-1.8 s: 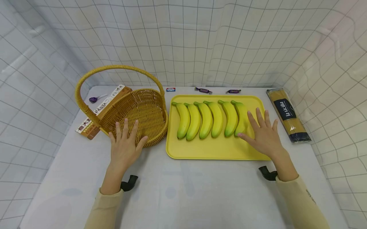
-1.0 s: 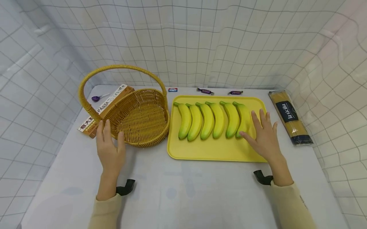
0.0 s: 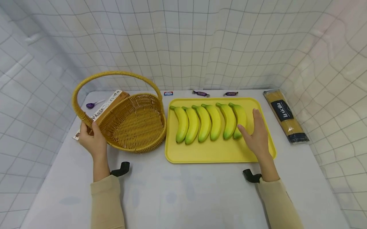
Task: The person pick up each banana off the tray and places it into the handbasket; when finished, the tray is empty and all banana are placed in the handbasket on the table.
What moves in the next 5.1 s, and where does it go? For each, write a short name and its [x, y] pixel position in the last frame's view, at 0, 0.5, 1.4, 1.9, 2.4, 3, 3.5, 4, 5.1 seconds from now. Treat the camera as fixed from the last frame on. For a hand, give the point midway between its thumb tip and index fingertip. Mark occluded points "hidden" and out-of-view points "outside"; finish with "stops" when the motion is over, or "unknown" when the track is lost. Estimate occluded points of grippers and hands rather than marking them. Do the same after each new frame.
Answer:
yellow banana with green tips: [241, 120] [241, 120] [241, 120] [241, 118] [243, 119] [243, 113] [217, 111] [174, 111] [130, 120]
right hand: [241, 117] [240, 118] [238, 121] [238, 121] [242, 123] [243, 120] [219, 117] [179, 117] [134, 122]

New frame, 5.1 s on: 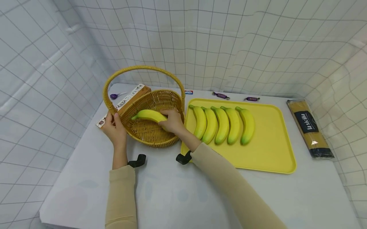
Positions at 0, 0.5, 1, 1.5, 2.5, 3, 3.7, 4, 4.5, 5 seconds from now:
yellow banana with green tips: [151, 115] [149, 122] stops
right hand: [154, 117] [151, 123] [150, 127] [149, 125] [183, 120] [232, 116] [251, 117] [249, 119] [247, 122] [246, 123]

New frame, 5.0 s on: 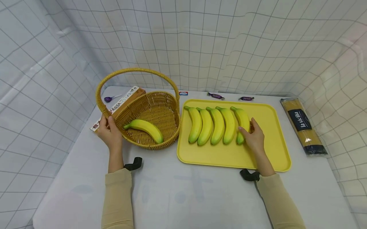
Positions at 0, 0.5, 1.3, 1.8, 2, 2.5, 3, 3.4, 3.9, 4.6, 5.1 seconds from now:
yellow banana with green tips: [244, 123] [244, 124] [245, 124] [245, 122] [244, 119] [228, 115] [202, 115] [177, 113] [157, 110] [153, 114] [153, 116]
right hand: [241, 122] [241, 124] [242, 124] [243, 122] [241, 120] [226, 116] [201, 116] [177, 115] [155, 110] [150, 113] [150, 116]

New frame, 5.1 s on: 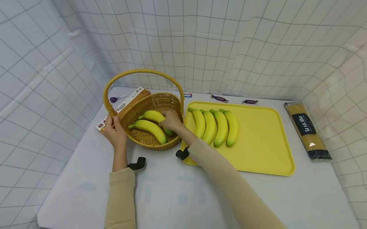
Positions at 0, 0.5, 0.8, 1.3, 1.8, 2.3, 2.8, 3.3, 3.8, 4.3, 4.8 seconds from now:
right hand: [154, 117] [153, 118] [151, 113] [160, 117] [204, 117] [232, 115] [233, 118] [230, 122] stops

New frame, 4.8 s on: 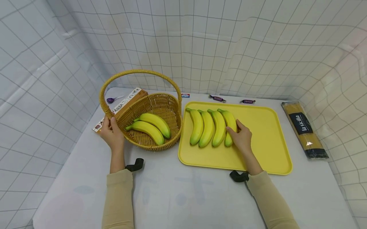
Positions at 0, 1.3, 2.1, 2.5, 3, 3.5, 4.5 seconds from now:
yellow banana with green tips: [231, 125] [229, 121] [195, 119] [167, 112] [155, 106] [157, 107] [160, 113]
right hand: [227, 123] [226, 120] [194, 118] [166, 112] [154, 106] [156, 107] [157, 111]

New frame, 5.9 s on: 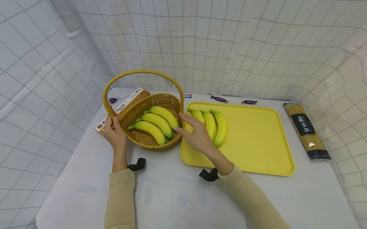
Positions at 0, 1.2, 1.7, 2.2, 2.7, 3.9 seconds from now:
right hand: [172, 121] [221, 117] [220, 121] [219, 123] [217, 124] [221, 123]

